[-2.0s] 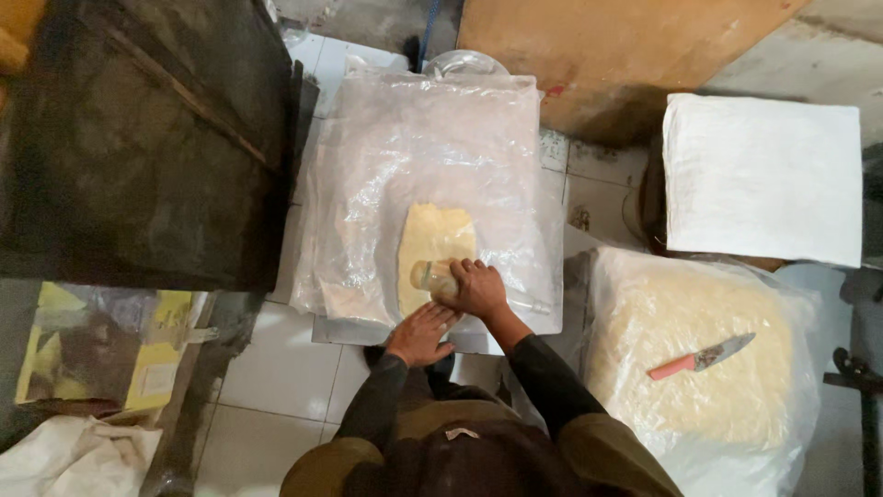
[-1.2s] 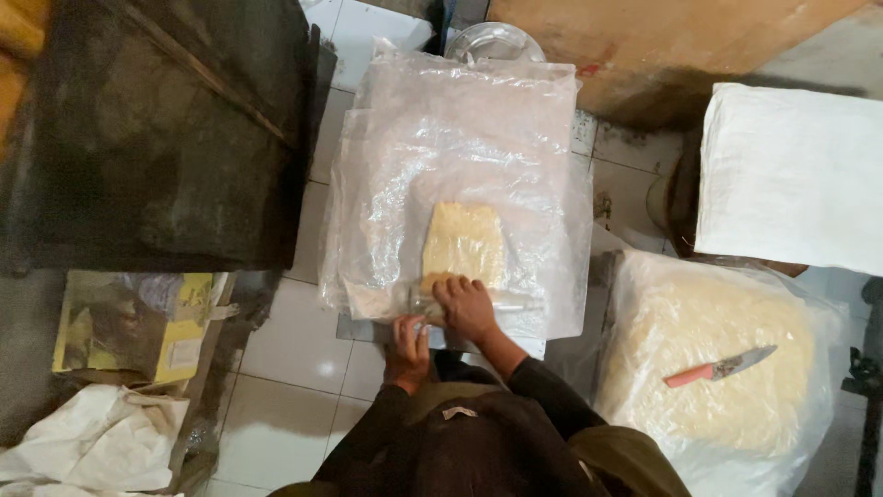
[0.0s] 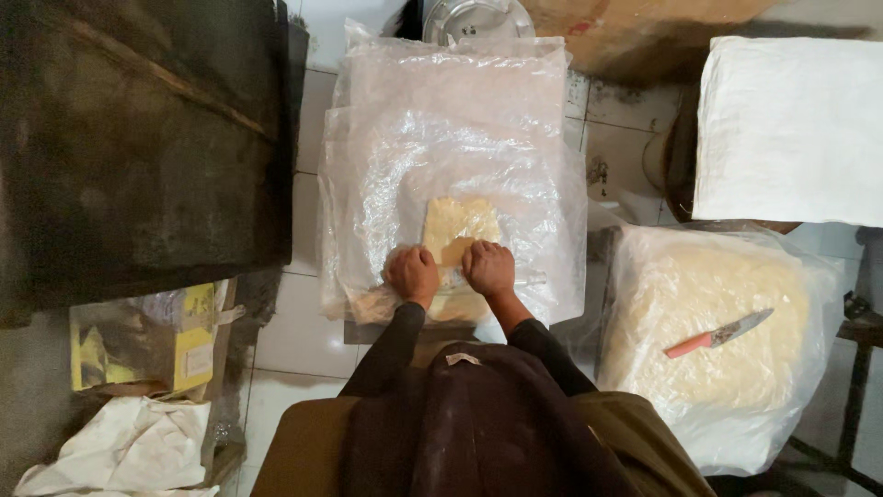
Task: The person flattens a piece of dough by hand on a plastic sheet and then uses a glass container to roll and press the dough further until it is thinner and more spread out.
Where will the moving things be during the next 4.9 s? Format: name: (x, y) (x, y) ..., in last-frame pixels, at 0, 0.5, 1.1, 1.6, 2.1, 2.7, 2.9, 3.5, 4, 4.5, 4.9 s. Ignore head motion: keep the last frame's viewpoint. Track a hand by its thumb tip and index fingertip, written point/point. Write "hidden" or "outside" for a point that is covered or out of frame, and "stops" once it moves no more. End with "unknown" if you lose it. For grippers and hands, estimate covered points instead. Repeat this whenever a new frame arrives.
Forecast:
clear glass bottle: (457, 276) (460, 285) (461, 244) (460, 229) (457, 250) (457, 212) (454, 192) (453, 229) (454, 301) (456, 280) (453, 255)
left hand: (424, 250)/(421, 259) (448, 299)/(444, 275) (444, 236)/(438, 234) (435, 205)/(429, 212) (446, 259)/(446, 243) (438, 195)/(432, 197) (433, 170)/(427, 179) (432, 214)/(428, 212) (435, 294)/(430, 290) (422, 247)/(418, 259) (427, 234)/(421, 242)
right hand: (467, 251)/(474, 255) (461, 303)/(467, 276) (467, 233)/(473, 235) (469, 206)/(474, 212) (462, 256)/(464, 233) (457, 194)/(463, 196) (457, 170)/(463, 176) (443, 230)/(460, 207) (449, 323)/(465, 286) (440, 295)/(455, 265) (455, 230)/(463, 237)

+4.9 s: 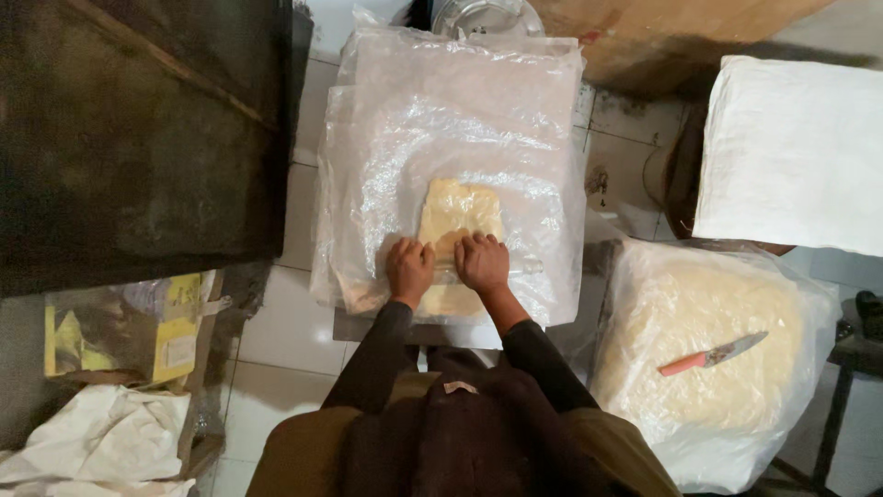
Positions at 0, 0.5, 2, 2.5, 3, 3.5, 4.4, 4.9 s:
clear glass bottle: (455, 268) (454, 257) (455, 197) (471, 280) (478, 301) (476, 277) (467, 242) (492, 209)
flattened piece of yellow dough: (458, 239) (458, 239) (458, 239) (458, 239) (458, 239) (458, 239) (451, 259) (454, 245)
left hand: (430, 245)/(423, 252) (425, 228)/(419, 240) (434, 158)/(426, 170) (451, 277)/(445, 274) (462, 281)/(454, 286) (443, 240)/(440, 249) (444, 322)/(460, 301) (446, 325)/(460, 305)
right hand: (459, 243)/(466, 250) (452, 266)/(460, 248) (458, 162)/(469, 169) (460, 284)/(479, 271) (485, 290)/(491, 292) (476, 263)/(486, 256) (443, 259)/(453, 226) (463, 224)/(479, 188)

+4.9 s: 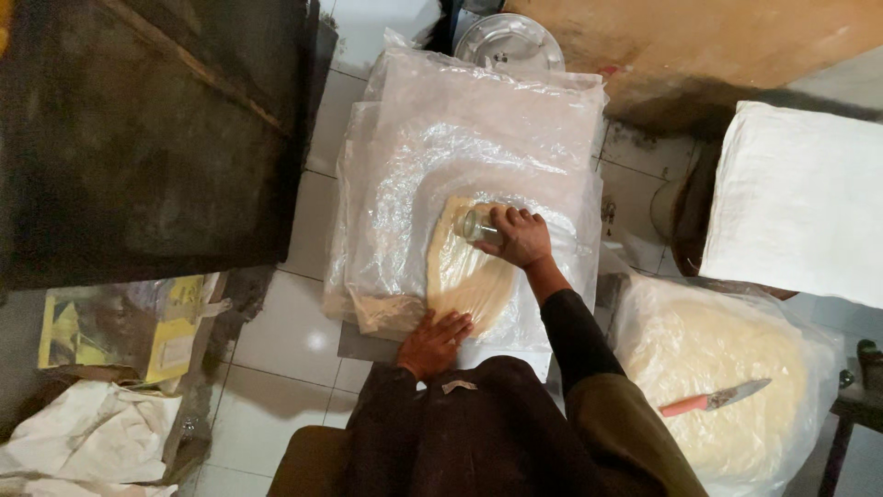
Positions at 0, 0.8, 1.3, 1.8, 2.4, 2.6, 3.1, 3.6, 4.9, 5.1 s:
clear glass bottle: (508, 232) (474, 282) (461, 225) (457, 264) (469, 335) (479, 332) (451, 295) (486, 315) (430, 296) (464, 293)
flattened piece of yellow dough: (469, 266) (471, 251) (463, 266) (469, 238) (470, 266) stops
left hand: (454, 345)/(469, 325) (454, 348)/(466, 326) (458, 346)/(467, 321) (452, 346)/(463, 323) (414, 338)/(418, 330) (418, 324)/(422, 309) (418, 316)/(416, 289) stops
right hand: (478, 245)/(496, 211) (438, 297)/(448, 263) (438, 241)/(452, 205) (428, 278)/(448, 245) (437, 344)/(451, 311) (453, 329)/(480, 307) (430, 290)/(462, 276) (471, 300)/(504, 295) (408, 293)/(438, 277) (441, 283)/(473, 260)

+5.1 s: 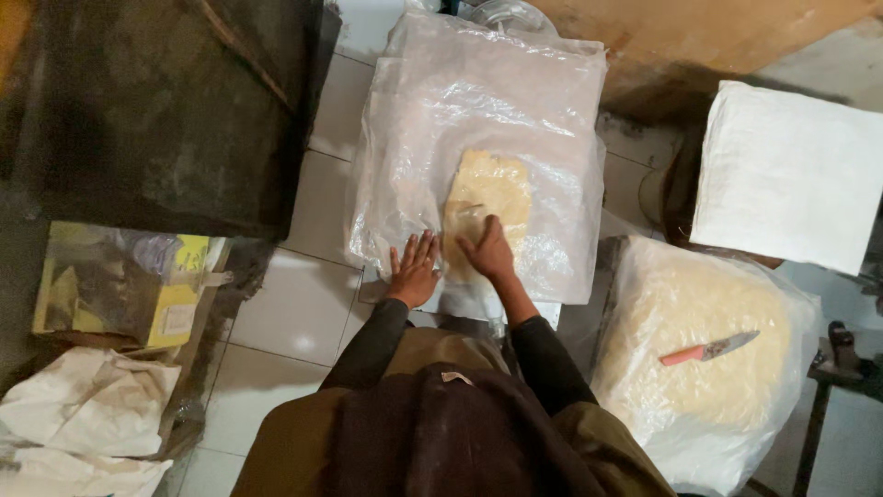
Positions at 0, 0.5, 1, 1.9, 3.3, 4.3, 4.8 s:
clear glass bottle: (480, 248) (467, 221) (480, 289) (504, 293) (477, 215) (516, 192) (502, 236)
flattened piece of yellow dough: (487, 211) (487, 211) (487, 211) (487, 211) (485, 245) (484, 232) (484, 227)
left hand: (438, 275)/(433, 241) (432, 274)/(425, 240) (420, 269)/(410, 239) (410, 265)/(414, 239) (493, 313)/(496, 283) stops
right hand: (459, 237)/(489, 217) (446, 223)/(464, 197) (462, 289)/(456, 268) (490, 303)/(487, 278) (455, 230)/(454, 193) (490, 202)/(502, 167) (479, 246)/(480, 211)

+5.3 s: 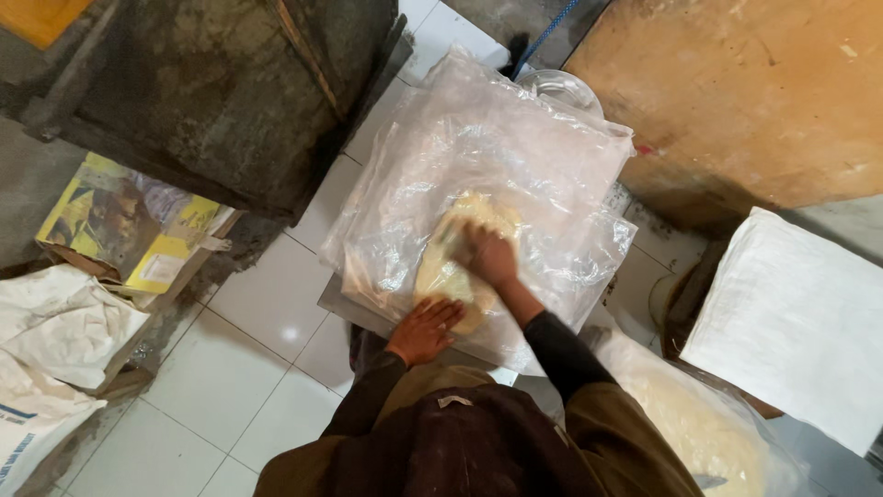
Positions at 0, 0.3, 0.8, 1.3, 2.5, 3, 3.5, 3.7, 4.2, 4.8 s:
clear glass bottle: (483, 253) (472, 253) (486, 216) (473, 240) (474, 246) (474, 246) (474, 246) (474, 246) (472, 247) (482, 198)
flattened piece of yellow dough: (461, 262) (463, 264) (461, 258) (467, 254) (473, 241) (469, 248) (468, 243) (467, 243) (469, 240) (470, 235)
left hand: (454, 339)/(463, 308) (455, 340)/(464, 309) (450, 341)/(461, 312) (414, 242)/(415, 239) (483, 194)/(487, 182) (482, 196)/(484, 192) (469, 186)/(472, 180) (468, 186)/(469, 181) (465, 177)/(470, 174) (460, 173)/(459, 155)
right hand: (452, 258)/(469, 224) (439, 259)/(452, 224) (455, 217)/(479, 188) (467, 226)/(475, 205) (510, 188)/(525, 165) (500, 204)/(502, 198) (509, 204)/(514, 198) (508, 202)/(514, 198) (454, 247)/(479, 218) (468, 199)/(501, 190)

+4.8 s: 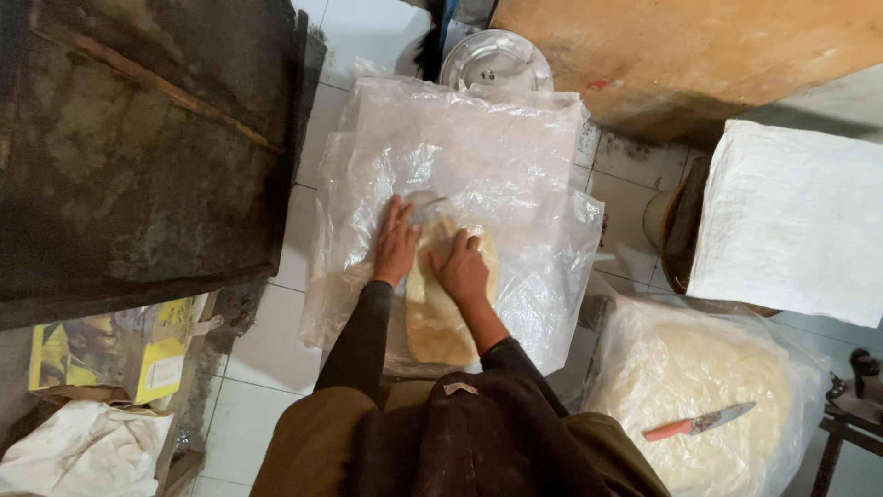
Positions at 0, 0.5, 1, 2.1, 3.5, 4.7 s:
clear glass bottle: (446, 243) (491, 256) (456, 259) (434, 252) (472, 303) (430, 282)
left hand: (415, 228)/(408, 206) (421, 233)/(412, 205) (417, 233)/(412, 204) (444, 351)/(454, 324) (445, 357)/(452, 333) (453, 391)/(462, 361)
right hand: (431, 258)/(462, 236) (473, 254)/(508, 248) (437, 266)/(469, 244) (434, 276)/(425, 237) (466, 318)/(463, 278) (409, 302)/(413, 264)

